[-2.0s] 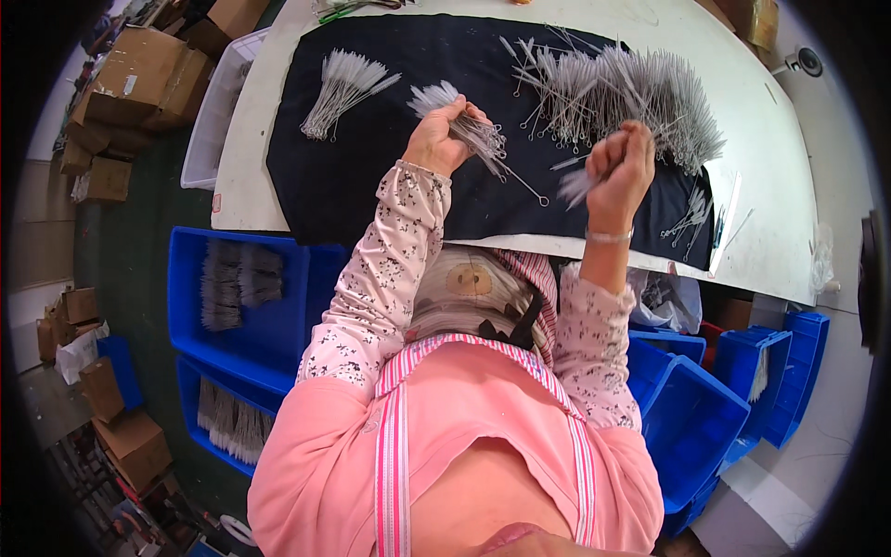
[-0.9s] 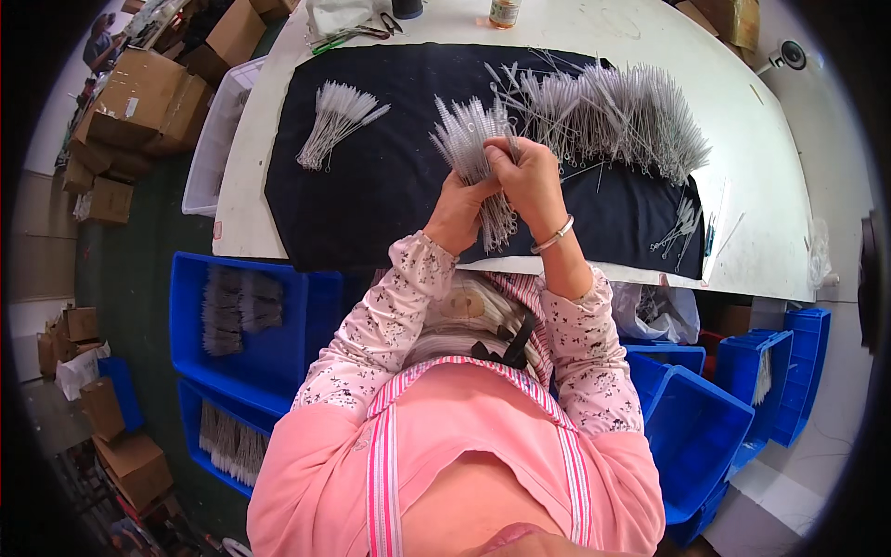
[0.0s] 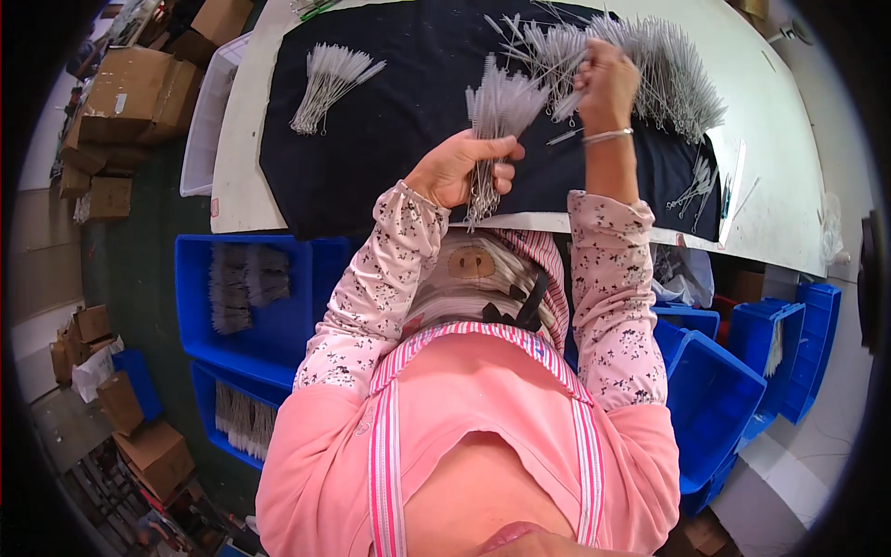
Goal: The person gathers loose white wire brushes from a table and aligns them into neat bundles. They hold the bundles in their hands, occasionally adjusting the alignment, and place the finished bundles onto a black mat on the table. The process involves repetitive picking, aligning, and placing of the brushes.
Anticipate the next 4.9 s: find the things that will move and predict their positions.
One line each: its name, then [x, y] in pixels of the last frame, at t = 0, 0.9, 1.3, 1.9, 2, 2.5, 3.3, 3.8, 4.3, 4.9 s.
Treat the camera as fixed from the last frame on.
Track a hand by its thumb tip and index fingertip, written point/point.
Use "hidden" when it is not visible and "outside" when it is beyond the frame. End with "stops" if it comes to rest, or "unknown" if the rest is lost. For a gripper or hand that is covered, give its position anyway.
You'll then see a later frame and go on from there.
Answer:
bundle of white wire brushes: [496, 132] [458, 103] [464, 105] [452, 99] [437, 99] [474, 115] [478, 151] [478, 146] [493, 161] [499, 170]
small bunch of white wire brushes: [576, 86] [551, 181] [546, 170] [557, 185] [576, 188] [572, 138] hidden hidden hidden hidden
left hand: [508, 140]/[518, 137] [449, 76]/[456, 83] [464, 79]/[470, 83] [462, 90]/[467, 64] [448, 87]/[446, 67] [504, 136]/[510, 133] [483, 165]/[510, 159] [506, 189]/[510, 176] [511, 210]/[513, 187] [516, 194]/[520, 180]
right hand: [596, 39]/[588, 47] [517, 140]/[526, 142] [496, 138]/[509, 122] [543, 142]/[542, 134] [562, 148]/[565, 142] [553, 84]/[544, 81] [505, 239]/[439, 184] [546, 84]/[542, 69] [558, 92]/[554, 91] [737, 161]/[738, 163]

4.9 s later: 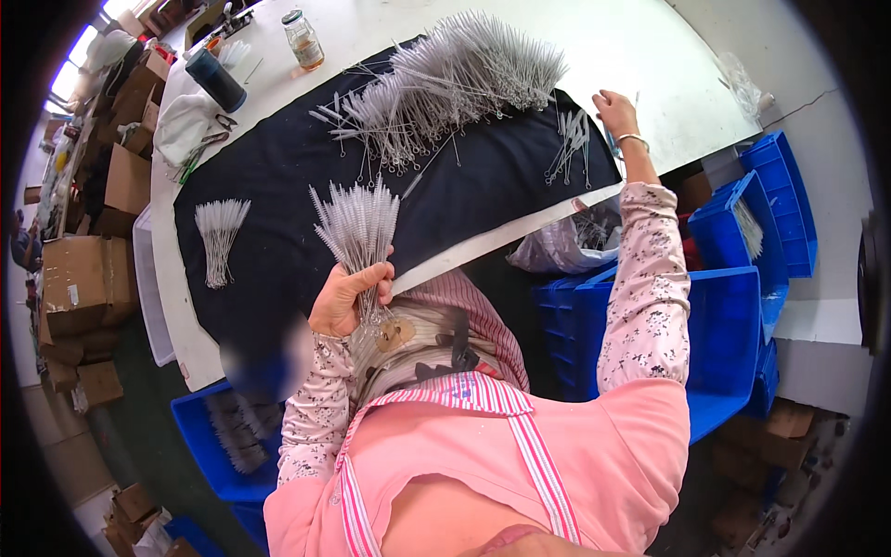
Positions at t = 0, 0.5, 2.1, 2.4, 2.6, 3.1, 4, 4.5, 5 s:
bundle of white wire brushes: [362, 253] [351, 275] [322, 247] [299, 247] [299, 248] [324, 243] [278, 242] [302, 272] [296, 266]
left hand: [383, 267]/[387, 249] [373, 312]/[377, 310] [326, 221]/[301, 199] [333, 226]/[310, 204] [332, 222]/[320, 208] [335, 223]/[323, 206] [315, 241]/[326, 231] [345, 294]/[339, 274] [336, 286]/[328, 270]
right hand: [595, 94]/[598, 94] [357, 294]/[316, 298] [249, 263]/[275, 246] [279, 289]/[264, 247] [286, 270]/[268, 239] [282, 251]/[295, 229] [333, 312]/[336, 301] [327, 260]/[326, 253] [317, 253]/[316, 251]

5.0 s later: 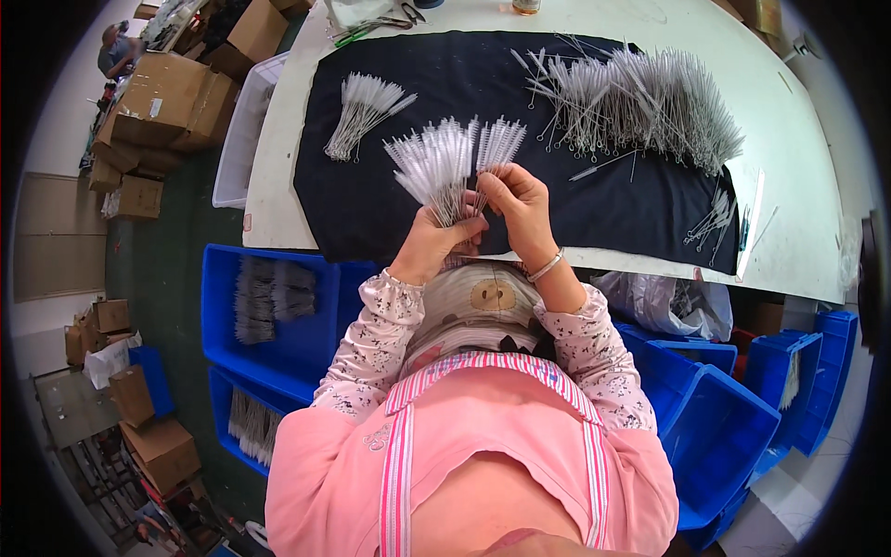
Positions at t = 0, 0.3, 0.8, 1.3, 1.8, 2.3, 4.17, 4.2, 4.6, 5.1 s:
bundle of white wire brushes: [452, 178] [459, 175] [464, 182] [474, 211] [527, 192] [551, 191] [523, 163] [519, 163] [488, 167] [475, 161]
left hand: [481, 220]/[478, 201] [478, 216]/[474, 193] [480, 221]/[479, 203] [489, 265]/[502, 248] [526, 249]/[532, 237] [561, 227]/[576, 217] [524, 226]/[522, 203] [522, 227]/[526, 211] [506, 229]/[509, 207] [494, 199]/[490, 185]
right hand: [485, 179]/[482, 177] [479, 183]/[468, 166] [486, 186]/[482, 183] [527, 161]/[514, 159] [583, 156]/[575, 160] [603, 171]/[587, 170] [509, 168]/[493, 162] [507, 170]/[491, 162] [520, 168]/[505, 157] [511, 159]/[503, 147]

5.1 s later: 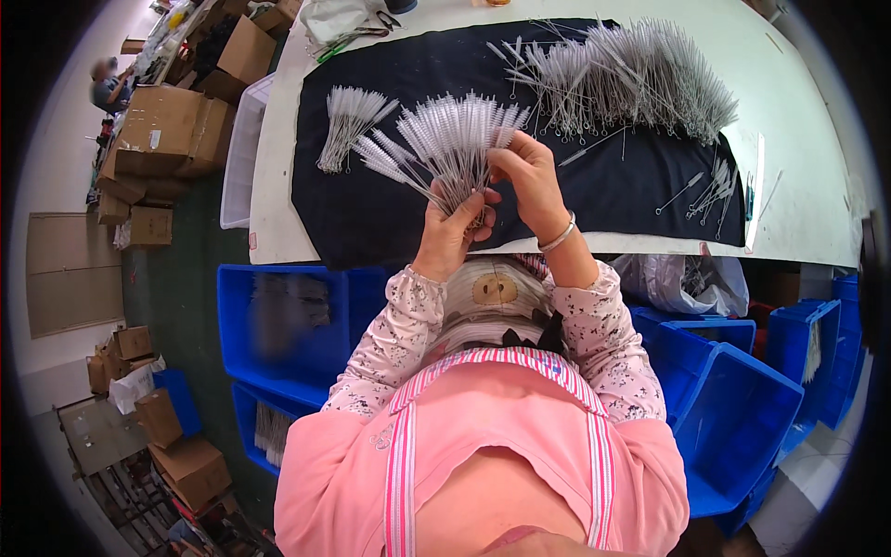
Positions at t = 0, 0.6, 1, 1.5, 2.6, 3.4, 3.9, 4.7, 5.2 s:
bundle of white wire brushes: [457, 157] [461, 153] [466, 152] [470, 154] [484, 158] [484, 161] [490, 163] [444, 191] [325, 116]
left hand: [480, 192]/[476, 180] [485, 182]/[485, 183] [482, 181]/[484, 182] [485, 181]/[477, 181] [500, 188]/[480, 186] [507, 200]/[482, 190] [507, 214]/[486, 190] [471, 237]/[474, 239] [343, 126]/[308, 137]
right hand: [492, 152]/[483, 140] [496, 150]/[494, 145] [494, 149]/[493, 146] [496, 145]/[492, 145] [504, 152]/[496, 151] [502, 164]/[490, 155] [498, 182]/[477, 160] [454, 212]/[431, 184] [502, 177]/[481, 185]

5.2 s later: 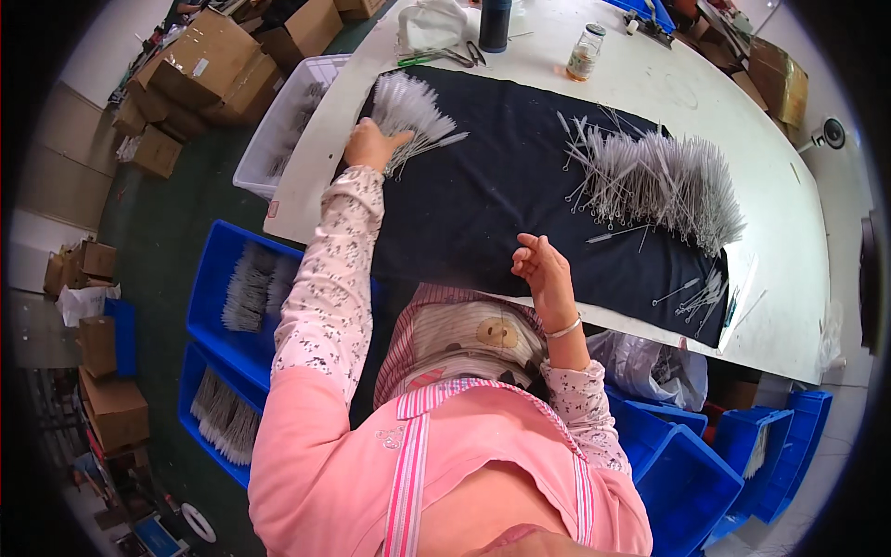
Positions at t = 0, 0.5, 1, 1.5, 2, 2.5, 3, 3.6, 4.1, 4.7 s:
bundle of white wire brushes: hidden hidden [601, 169] [605, 166] [613, 177] [614, 172] [597, 151] [540, 157] [494, 211] [491, 303]
left hand: [409, 135]/[370, 130] [421, 153]/[372, 124] [559, 154]/[540, 163] [616, 169]/[610, 173] [607, 185]/[600, 185] [632, 175]/[632, 181] [613, 160]/[610, 162] [545, 189]/[545, 182] [514, 245]/[513, 235] [503, 316]/[508, 325]
right hand: [544, 238]/[520, 238] [530, 240]/[520, 239] [632, 186]/[642, 185] [626, 182]/[636, 182] [626, 191]/[632, 197] [628, 184]/[622, 190] [639, 177]/[648, 159] [637, 172]/[645, 160] [571, 174]/[564, 177] [498, 293]/[478, 278]

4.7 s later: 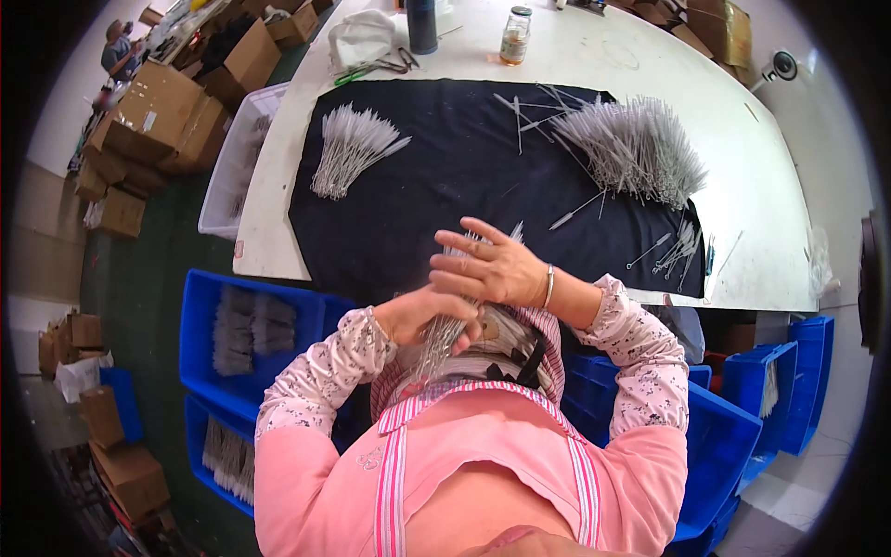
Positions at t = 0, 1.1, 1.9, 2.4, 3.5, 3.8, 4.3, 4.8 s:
bundle of white wire brushes: [459, 299] [499, 193] [490, 189] [486, 214] [496, 200] [488, 205] [509, 210] hidden
left hand: [474, 310]/[480, 317] [529, 189]/[525, 178] [523, 186]/[521, 173] [518, 201]/[515, 169] [519, 207]/[515, 196] [517, 203]/[509, 195] [526, 216]/[531, 195] [517, 211]/[519, 200]
right hand: [464, 288]/[441, 277] [483, 256]/[495, 191] [507, 220]/[496, 196] [458, 187]/[462, 161] [536, 172]/[534, 155] [572, 238]/[576, 229] [537, 213]/[539, 209] [472, 213]/[470, 185]

